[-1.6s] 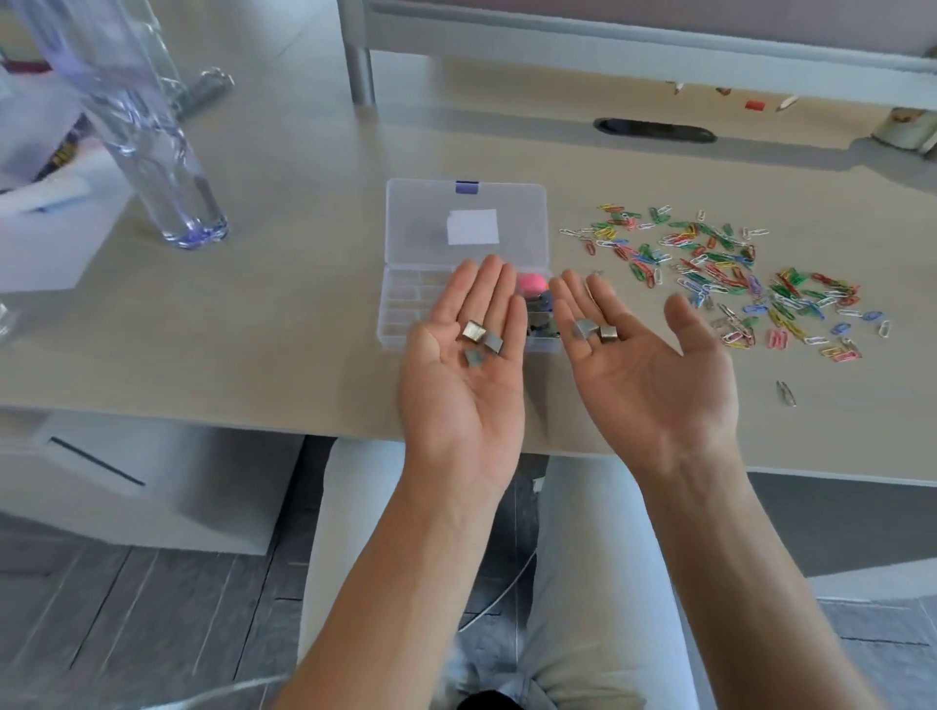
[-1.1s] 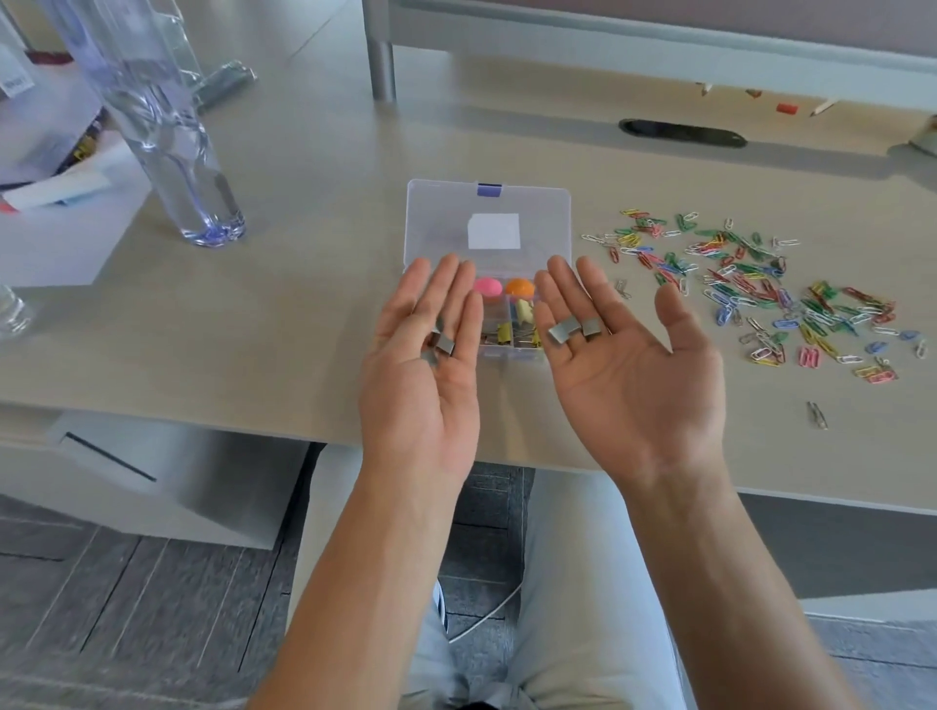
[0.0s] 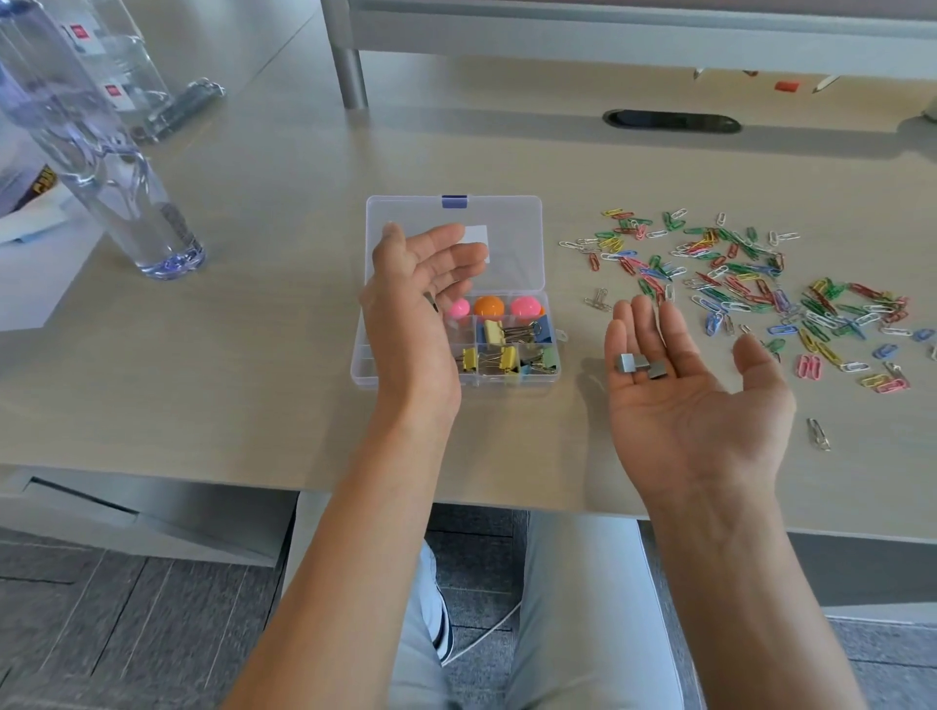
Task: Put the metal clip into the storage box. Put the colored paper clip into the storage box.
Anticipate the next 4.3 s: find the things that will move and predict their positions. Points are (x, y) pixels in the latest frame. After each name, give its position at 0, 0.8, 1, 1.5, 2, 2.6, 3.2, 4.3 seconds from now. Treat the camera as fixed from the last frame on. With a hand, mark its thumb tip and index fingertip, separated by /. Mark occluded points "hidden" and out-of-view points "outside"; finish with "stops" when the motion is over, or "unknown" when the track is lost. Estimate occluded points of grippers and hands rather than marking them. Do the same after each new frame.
bunch of silver metal clips: (432, 302) (437, 299) (443, 309) (457, 333) (457, 333) (457, 333) hidden hidden
bunch of silver metal clips: (640, 366) (627, 372) (626, 373) (566, 331) (488, 287) (499, 287) (456, 333) (456, 333)
left hand: (393, 240)/(465, 241) (387, 232)/(445, 215) (410, 236)/(428, 209) (310, 305)/(333, 283) (332, 325)/(348, 311) (331, 322)/(351, 313) (335, 324)/(351, 314) (729, 388)/(663, 319)
right hand: (732, 331)/(651, 305) (720, 334)/(639, 311) (719, 335)/(638, 312) (644, 277)/(564, 269) (530, 216)/(467, 230) (529, 220)/(461, 235) (523, 216)/(444, 235) (812, 424)/(905, 388)

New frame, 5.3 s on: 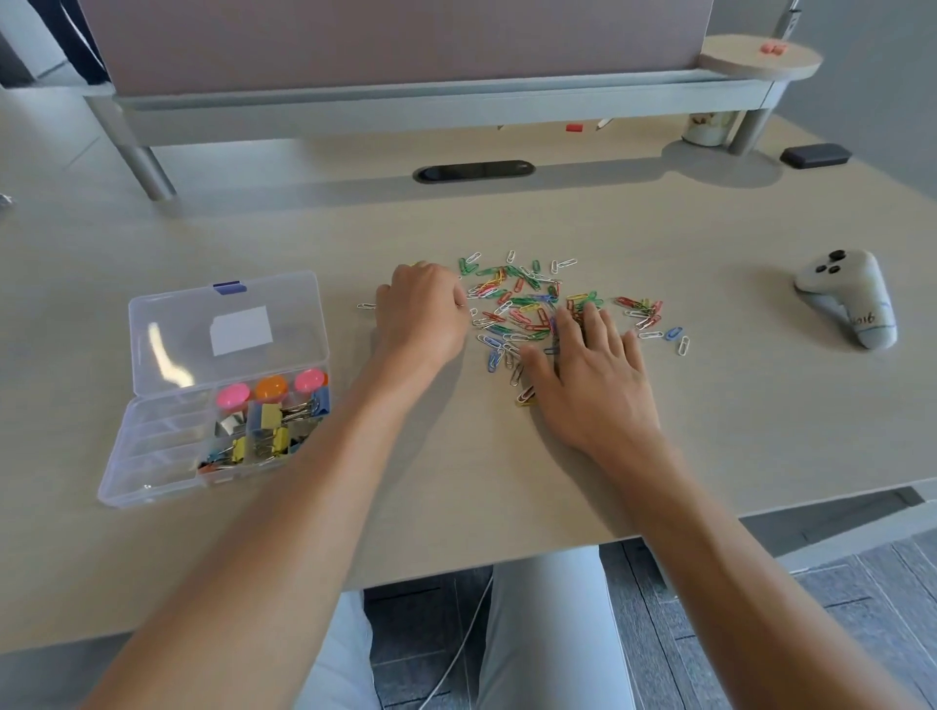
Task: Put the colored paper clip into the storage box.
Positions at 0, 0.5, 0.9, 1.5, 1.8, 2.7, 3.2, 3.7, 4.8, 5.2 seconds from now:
pile of colored paper clips: (527, 307) (516, 311) (520, 319) (526, 317) (497, 314) (388, 327) (415, 348) (466, 355) (473, 361) (452, 371)
left hand: (447, 303)/(463, 306) (452, 298)/(466, 287) (443, 316)/(455, 313) (470, 322)/(475, 310) (404, 321)/(407, 304) (204, 431)/(213, 405) (212, 408)/(229, 376) (410, 324)/(365, 307) (408, 265)/(437, 291) (334, 324)/(365, 300)
right hand: (532, 344)/(567, 305) (522, 356)/(547, 312) (579, 324)/(614, 304) (588, 296)/(642, 274) (518, 289)/(543, 259) (389, 330)/(387, 306) (432, 328)/(441, 302) (496, 330)/(527, 297) (541, 329)/(526, 316) (441, 375)/(501, 304)

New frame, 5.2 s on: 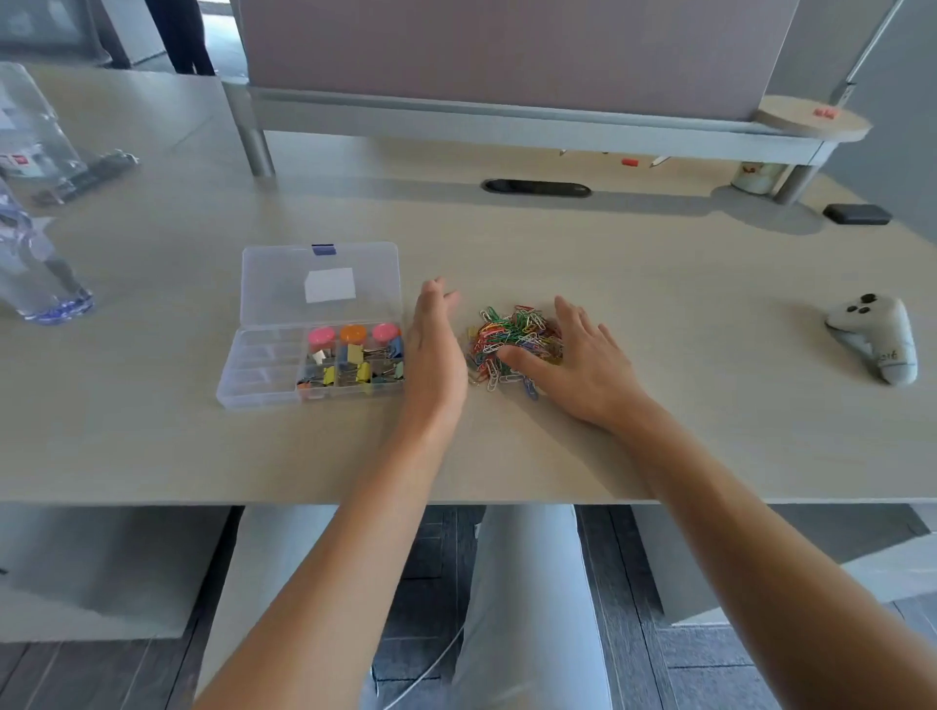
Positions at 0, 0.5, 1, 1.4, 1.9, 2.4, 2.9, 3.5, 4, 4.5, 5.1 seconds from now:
pile of colored paper clips: (512, 344) (493, 345) (556, 373) (562, 374) (543, 365) (546, 359) (583, 377) (563, 362) stops
small handful of colored paper clips: hidden hidden hidden hidden hidden hidden hidden (525, 322) (497, 333) (360, 294) (321, 323)
handful of colored paper clips: hidden hidden hidden hidden hidden hidden (633, 331) (654, 320) (604, 313) (437, 293) (332, 273)
left hand: (428, 284)/(447, 274) (430, 339)/(437, 316) (516, 312)/(495, 298) (551, 283)/(545, 295) (477, 304)/(500, 309) (507, 328)/(499, 327) (558, 328)/(539, 333) (534, 270)/(539, 311) (503, 285)/(510, 316) (335, 251)/(346, 284) (287, 312)/(258, 331)
right hand: (504, 344)/(557, 297) (471, 357)/(469, 329) (587, 353)/(589, 326) (615, 352)/(611, 331) (528, 390)/(550, 327) (558, 329)/(575, 341) (633, 296)/(621, 325) (649, 293)/(632, 316) (596, 286)/(587, 303) (441, 257)/(429, 276) (347, 238)/(333, 258)

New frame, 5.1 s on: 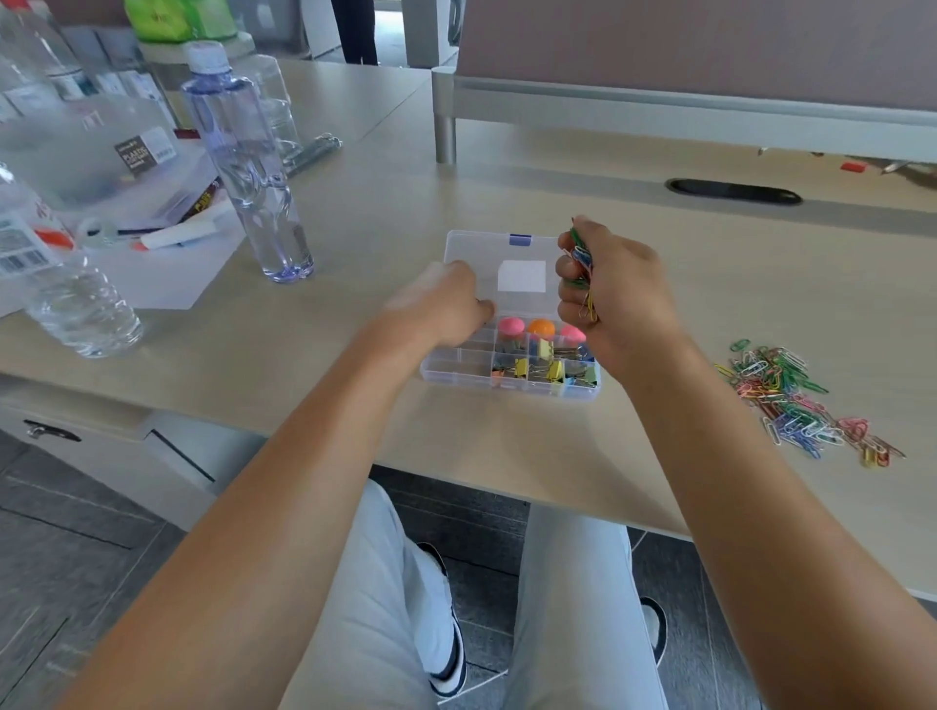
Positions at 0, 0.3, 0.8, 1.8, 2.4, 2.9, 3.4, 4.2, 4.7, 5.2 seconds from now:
pile of colored paper clips: (788, 398) (788, 398) (788, 398) (788, 398) (788, 398) (788, 398) (788, 398) (788, 398) (712, 396) (795, 413)
small handful of colored paper clips: (498, 312) (477, 322) (482, 336) (475, 329) (475, 329) hidden hidden hidden hidden hidden
handful of colored paper clips: (584, 269) (585, 265) (588, 279) (503, 272) (475, 304) (455, 328) (466, 336) stops
left hand: (486, 299)/(459, 313) (476, 281)/(451, 297) (494, 272)/(469, 298) (395, 312)/(405, 321) (382, 324)/(391, 324) (376, 324)/(387, 325) (401, 331)/(411, 329) (772, 401)/(738, 376) (697, 361)/(699, 347) (838, 419)/(733, 352)
right hand: (576, 232)/(564, 252) (578, 226)/(564, 247) (583, 237)/(566, 261) (504, 239)/(490, 272) (451, 262)/(470, 282) (455, 301)/(465, 312) (501, 295)/(476, 305) (856, 442)/(921, 416) (738, 358)/(712, 347) outside

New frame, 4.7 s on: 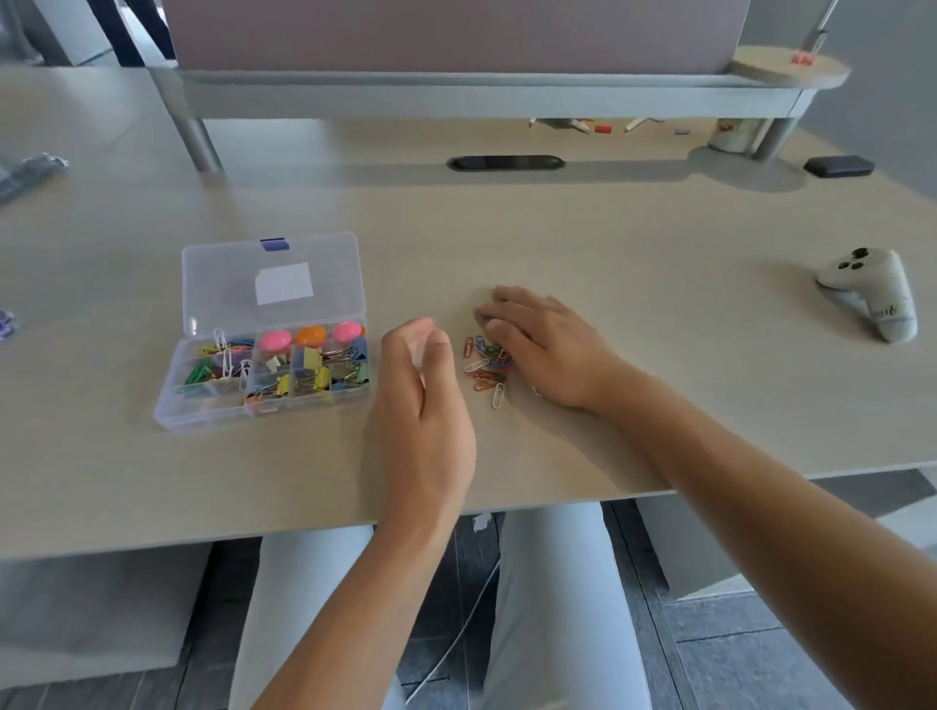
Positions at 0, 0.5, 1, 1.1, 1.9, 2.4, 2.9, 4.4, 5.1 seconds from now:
pile of colored paper clips: (490, 362) (550, 360) (542, 360) (540, 360) (527, 361) (508, 347) (507, 340) (552, 367) (552, 367)
handful of colored paper clips: hidden hidden hidden hidden (485, 299) (444, 290) (448, 292) (220, 300) (223, 320)
handful of mostly green paper clips: hidden hidden hidden hidden hidden hidden hidden (338, 301) (298, 287)
left hand: (430, 337)/(438, 322) (578, 357)/(498, 315) (582, 322)/(563, 328) (582, 313)/(560, 321) (488, 261)/(491, 286) (447, 258)/(437, 280) (446, 258)/(436, 283) (181, 261)/(170, 286) (144, 266)/(152, 298)
right hand: (498, 321)/(483, 315) (693, 321)/(656, 315) (738, 328)/(697, 327) (738, 328)/(696, 329) (557, 340)/(591, 308) (464, 365)/(514, 315) (504, 332)/(536, 334) (320, 286)/(313, 292) (285, 270)/(266, 271)

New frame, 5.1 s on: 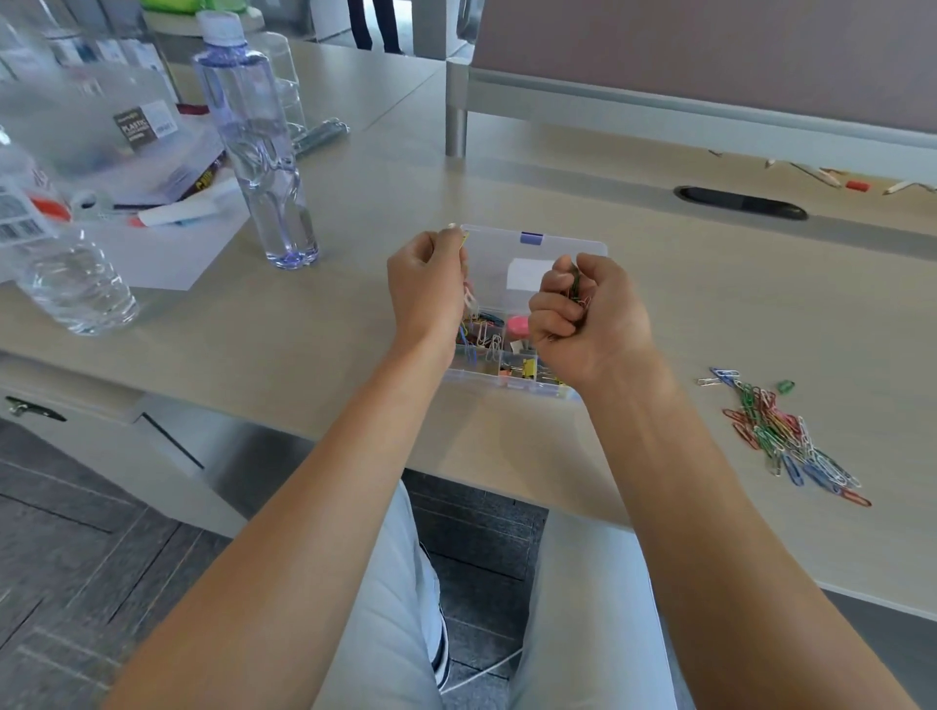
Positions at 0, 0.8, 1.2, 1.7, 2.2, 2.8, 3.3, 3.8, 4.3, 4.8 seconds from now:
handful of colored paper clips: (467, 293) (471, 312) (469, 315) (472, 323) (473, 332) (474, 342) stops
handful of mostly green paper clips: (577, 287) (578, 281) (573, 285) (571, 290) (571, 292) (572, 294) (551, 272) (491, 297) (463, 334) (463, 334)
left hand: (455, 237)/(459, 265) (464, 244)/(460, 268) (461, 254)/(456, 276) (458, 256)/(460, 282) (461, 274)/(462, 305) (471, 291)/(466, 318) (420, 317)/(424, 321) (389, 329)/(400, 339) (394, 342)/(407, 342) (399, 358)/(417, 350)
right hand: (564, 268)/(563, 267) (568, 261)/(565, 265) (562, 263)/(559, 268) (560, 267)/(556, 270) (560, 270)/(556, 272) (561, 271)/(556, 273) (542, 249)/(538, 264) (521, 233)/(479, 262) (534, 244)/(470, 266) (489, 351)/(470, 325)

